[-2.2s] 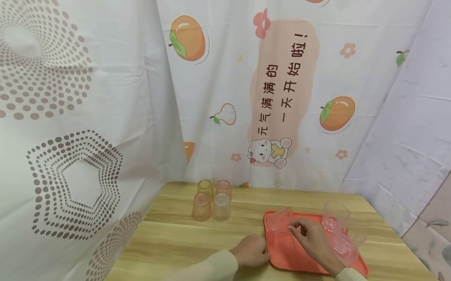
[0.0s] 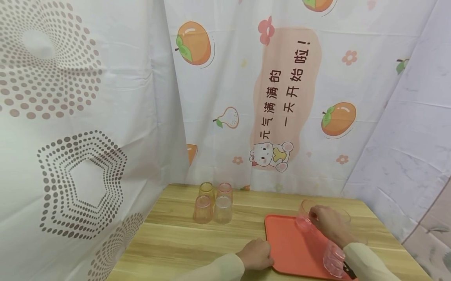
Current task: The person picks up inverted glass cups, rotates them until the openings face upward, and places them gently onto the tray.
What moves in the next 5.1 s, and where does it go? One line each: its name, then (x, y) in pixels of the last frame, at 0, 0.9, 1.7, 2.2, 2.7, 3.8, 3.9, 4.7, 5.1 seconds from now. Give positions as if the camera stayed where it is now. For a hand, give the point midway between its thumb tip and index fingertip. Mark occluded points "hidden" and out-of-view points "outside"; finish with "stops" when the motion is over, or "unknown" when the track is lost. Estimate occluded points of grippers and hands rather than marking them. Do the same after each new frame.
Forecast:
right hand: (312, 222) (322, 221) (320, 224) (319, 224) (312, 223) (299, 245) (297, 249) (290, 267) (287, 272)

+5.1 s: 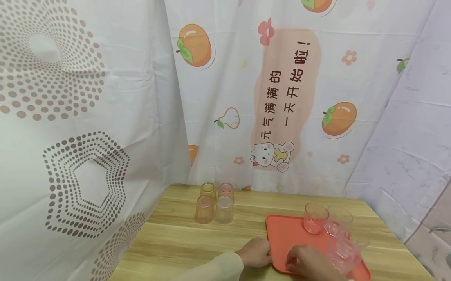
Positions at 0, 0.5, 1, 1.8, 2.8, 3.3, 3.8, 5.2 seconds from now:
left hand: (269, 265) (269, 266) (268, 265) (244, 237) (211, 205) (206, 205) (207, 203) (203, 207)

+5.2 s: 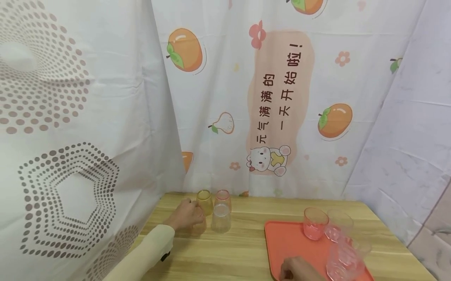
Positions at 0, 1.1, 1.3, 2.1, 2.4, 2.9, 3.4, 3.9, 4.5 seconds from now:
peach-pink glass cup: (197, 221) (198, 228) (199, 229) (204, 236) (208, 239) (219, 244) (229, 249) (235, 251) (243, 251)
left hand: (199, 216) (200, 222) (200, 222) (205, 228) (210, 231) (222, 236) (230, 243) (236, 245) (239, 248)
right hand: outside outside outside outside outside outside outside outside (271, 279)

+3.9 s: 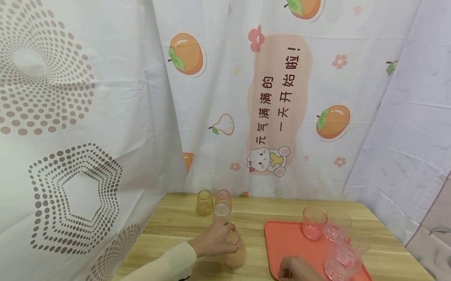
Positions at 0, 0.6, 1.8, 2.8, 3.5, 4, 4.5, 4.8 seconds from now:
peach-pink glass cup: (235, 249) (242, 249) (251, 248) (260, 247) (269, 239) (274, 236) (282, 234) (287, 233)
left hand: (236, 243) (238, 246) (240, 248) (238, 266) (252, 271) (258, 272) (268, 276) (269, 278)
right hand: outside (270, 276) (263, 256) (271, 250) (279, 245) (282, 242) (290, 240) (294, 239)

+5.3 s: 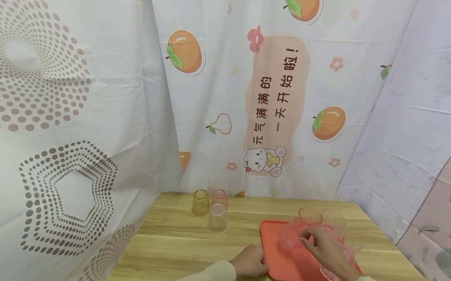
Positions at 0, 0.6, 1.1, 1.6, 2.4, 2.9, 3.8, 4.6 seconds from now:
peach-pink glass cup: (293, 234) (303, 239) (307, 242) stops
right hand: (300, 243) (309, 245) (312, 248) (312, 249) (303, 253) (295, 265) outside outside

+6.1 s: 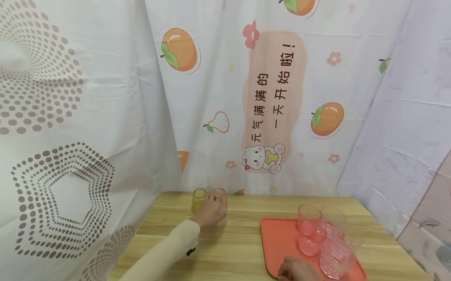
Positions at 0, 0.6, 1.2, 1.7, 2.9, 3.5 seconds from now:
clear glass cup: (219, 215) (219, 215) (219, 216) (218, 216) (221, 230) (234, 238)
left hand: (222, 209) (221, 214) (220, 214) (219, 216) (219, 225) (234, 231)

